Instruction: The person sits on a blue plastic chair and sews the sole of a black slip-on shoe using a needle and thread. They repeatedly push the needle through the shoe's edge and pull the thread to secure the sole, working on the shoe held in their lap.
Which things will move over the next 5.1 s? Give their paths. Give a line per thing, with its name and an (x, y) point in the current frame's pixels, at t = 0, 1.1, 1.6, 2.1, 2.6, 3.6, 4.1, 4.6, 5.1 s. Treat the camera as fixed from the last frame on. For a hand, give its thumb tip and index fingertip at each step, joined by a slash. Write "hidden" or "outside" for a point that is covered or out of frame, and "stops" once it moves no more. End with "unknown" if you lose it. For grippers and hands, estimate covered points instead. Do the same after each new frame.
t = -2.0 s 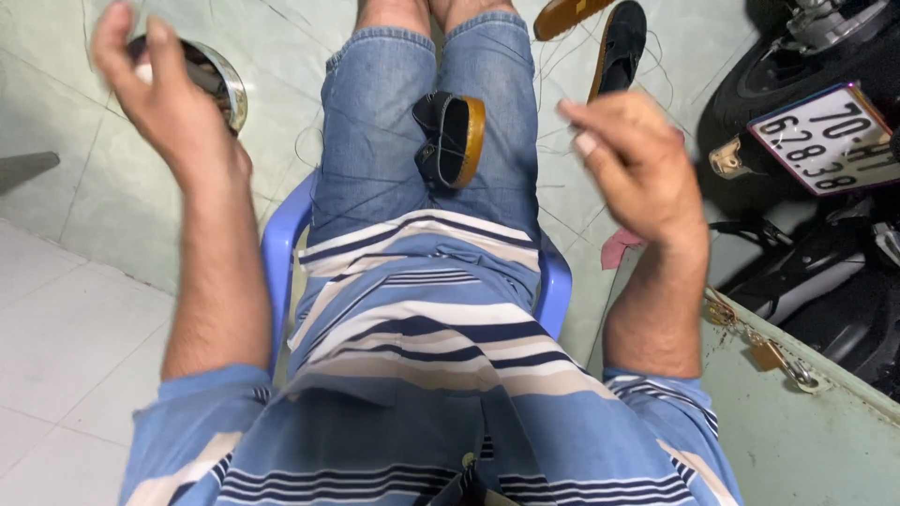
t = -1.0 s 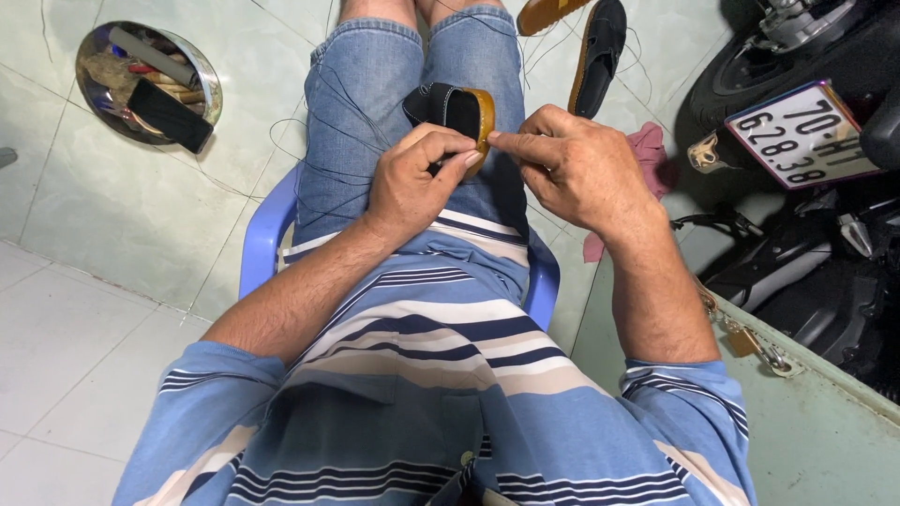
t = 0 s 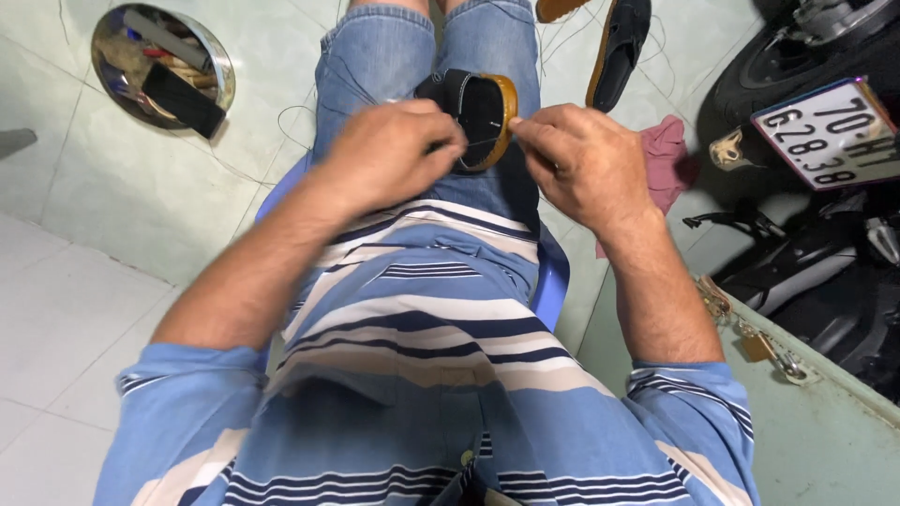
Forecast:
black slip-on shoe with tan sole: (475, 118) (472, 122) (460, 125) (505, 140) (476, 139) (468, 168) (452, 123) (445, 128) (445, 113)
brass-handled sewing awl: (515, 129) (552, 153) (546, 132) (705, 54) outside (542, 170) (538, 147) (569, 125) (483, 133)
black sewing thread: (475, 142) (509, 142) (511, 131) (507, 144) (595, 131) (438, 153) (482, 149) (415, 118) (342, 113)
left hand: (459, 154)/(461, 149) (469, 129)/(506, 110) (443, 182)/(464, 114) (483, 139)/(490, 126) (457, 178)/(463, 161) (440, 182)/(448, 154) (448, 135)/(462, 115) (192, 4)/outside (461, 155)/(461, 130)
right hand: (521, 142)/(512, 127) (519, 159)/(518, 132) (522, 139)/(508, 138) (608, 118)/(605, 110) (791, 16)/(793, 7) (512, 167)/(501, 156) (501, 152)/(497, 151) (573, 140)/(550, 107) (510, 143)/(485, 132)

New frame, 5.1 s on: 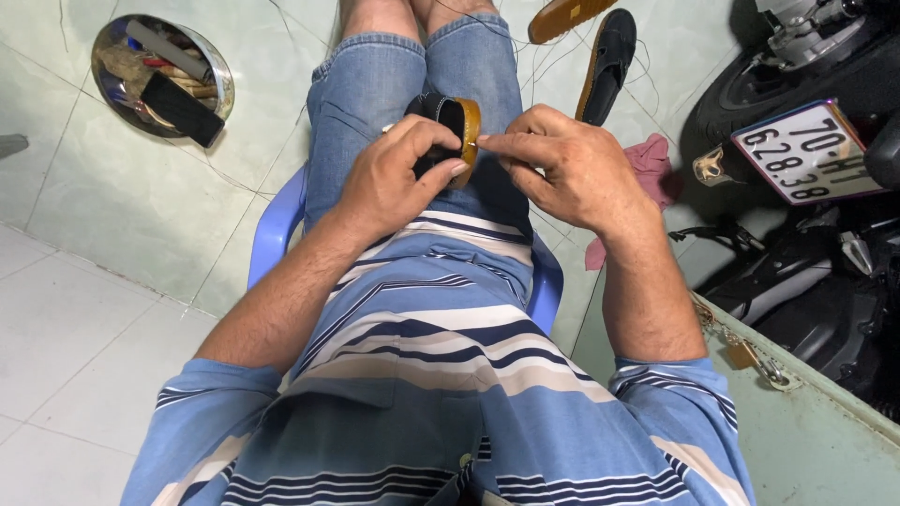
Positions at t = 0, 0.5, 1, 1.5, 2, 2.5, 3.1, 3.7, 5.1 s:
black slip-on shoe with tan sole: (447, 126) (452, 119) (461, 122) (468, 111) (476, 139) (468, 145) (449, 139) (444, 144) (450, 139)
brass-handled sewing awl: (482, 146) (491, 145) (511, 150) (505, 155) (500, 148) (494, 153) (522, 158) hidden (527, 154)
black sewing thread: (345, 124) (345, 124) (345, 124) (353, 122) (348, 133) (343, 138) (481, 157) (523, 141) (499, 137)
left hand: (460, 166)/(461, 143) (476, 156)/(479, 149) (494, 160)/(499, 154) (479, 155)/(483, 150) (460, 151)/(503, 110) (476, 152)/(506, 126) (448, 165)/(459, 105) (428, 124)/(438, 107) (458, 170)/(458, 117)
right hand: (508, 156)/(485, 145) (523, 162)/(493, 144) (525, 157)/(512, 148) (510, 156)/(495, 143) (513, 165)/(497, 137) (524, 182)/(498, 147) (493, 155)/(494, 153) (583, 124)/(579, 119) (487, 156)/(486, 149)

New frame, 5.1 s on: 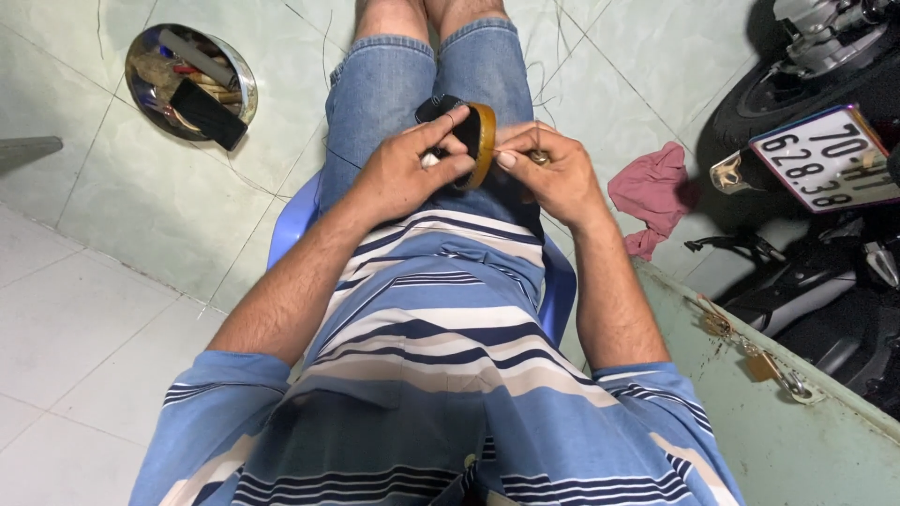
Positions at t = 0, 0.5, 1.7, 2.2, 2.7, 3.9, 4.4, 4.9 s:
black slip-on shoe with tan sole: (461, 138) (457, 85) (449, 114) (453, 103) (464, 97) (467, 90) (465, 93) (456, 95)
brass-handled sewing awl: (537, 153) (529, 137) (483, 151) (487, 147) (517, 136) (502, 144) (546, 147) (530, 158)
black sewing thread: (509, 135) hidden (444, 148) (349, 134) (349, 134) (369, 128) (523, 139) (492, 147)
left hand: (469, 168)/(469, 117) (471, 166)/(460, 105) (410, 158)/(418, 133) (468, 155)/(472, 146) (503, 149)/(502, 142) (475, 150)/(505, 113) (479, 136)/(501, 117) (468, 158)/(488, 129)
right hand: (497, 155)/(496, 148) (494, 145)/(493, 145) (503, 174)/(486, 145) (519, 157)/(494, 147) (536, 145)/(517, 130) (509, 153)/(499, 133) (563, 179)/(541, 140) (498, 150)/(496, 149)

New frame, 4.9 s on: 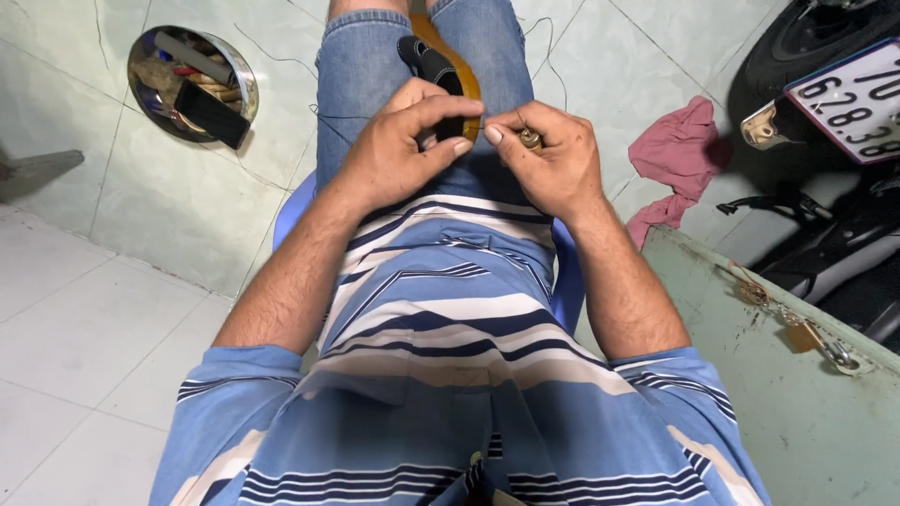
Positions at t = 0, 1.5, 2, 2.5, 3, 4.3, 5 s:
brass-handled sewing awl: (527, 136) (499, 146) (477, 134) (496, 146) (516, 158) (530, 137) (516, 147)
black sewing thread: (482, 128) (473, 130) (432, 128) (500, 131) (452, 153) (481, 137) (470, 145)
left hand: (462, 141)/(480, 108) (433, 151)/(440, 109) (428, 128)/(429, 93) (416, 126)/(428, 124) (417, 152)/(435, 141) (447, 165)/(447, 115) (462, 150)/(469, 127)
right hand: (492, 130)/(490, 129) (468, 167)/(464, 158) (447, 144)/(441, 130) (604, 123)/(596, 105) (473, 164)/(470, 156) (496, 138)/(484, 132) (482, 151)/(477, 151)

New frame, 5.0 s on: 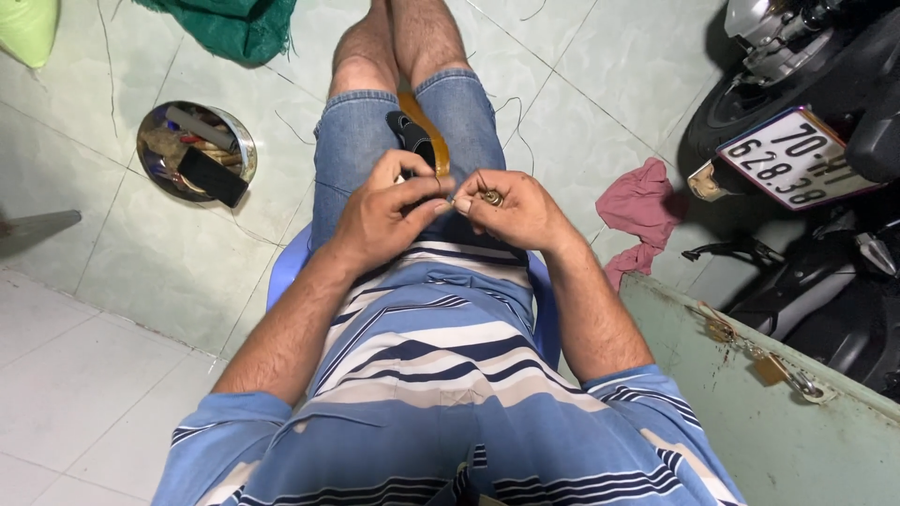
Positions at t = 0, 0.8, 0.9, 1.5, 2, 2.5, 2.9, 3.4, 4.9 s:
black slip-on shoe with tan sole: (420, 139) (422, 154) (422, 154) (421, 168) (415, 164) (413, 149) (411, 138) (414, 117) (423, 131)
brass-handled sewing awl: (489, 197) (518, 157) (505, 157) (452, 187) (438, 202) (434, 198) (435, 196) (441, 172) (469, 178)
black sewing thread: (450, 195) (236, 181) (298, 178) (334, 190) stops
left hand: (443, 199)/(448, 180) outside outside/(1, 234) (431, 237)/(431, 179) (426, 235)/(425, 188) (417, 224)/(417, 179) (419, 225)/(419, 182) (432, 203)/(422, 159) (449, 189)/(453, 181)
right hand: (460, 200)/(456, 201) (489, 149)/(482, 138) (474, 150)/(467, 131) (429, 200)/(428, 155) (424, 210)/(412, 170) (421, 198)/(404, 166) (422, 196)/(405, 169) (420, 174)/(409, 144) (496, 188)/(474, 179)

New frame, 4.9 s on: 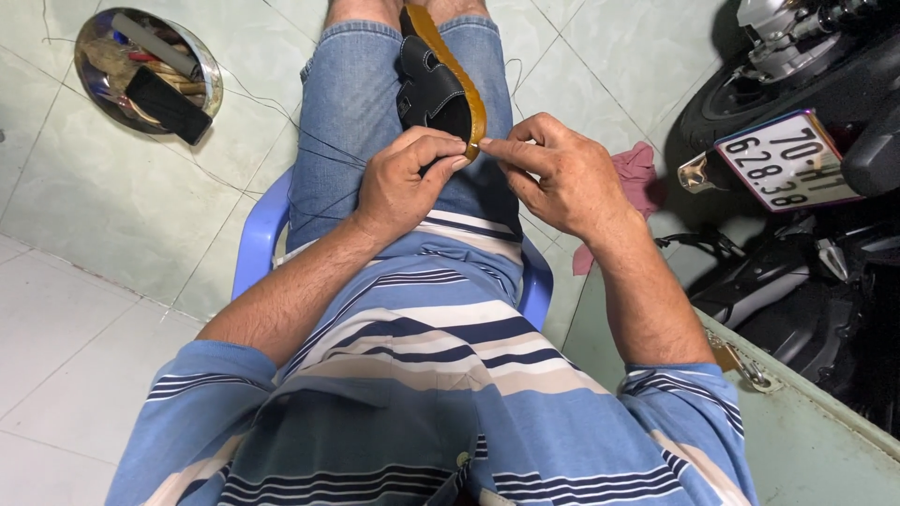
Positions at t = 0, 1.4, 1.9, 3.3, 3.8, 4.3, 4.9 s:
brass-handled sewing awl: (484, 148) (497, 150) (493, 153) hidden (825, 191) (568, 163) (528, 177)
black sewing thread: (330, 148) (443, 153) (324, 135) (428, 164) (535, 154) (484, 176) (467, 183)
left hand: (460, 157)/(466, 149) (422, 182)/(425, 175) (458, 155)/(467, 128) (420, 182)/(429, 121) (406, 137)/(413, 137) (411, 172)/(420, 165) (413, 193)/(431, 196)
right hand: (512, 162)/(489, 150) (506, 165)/(493, 148) (501, 164)/(488, 148) (455, 173)/(440, 161) (899, 119)/(869, 151) (545, 165)/(547, 129) (494, 179)/(491, 173)

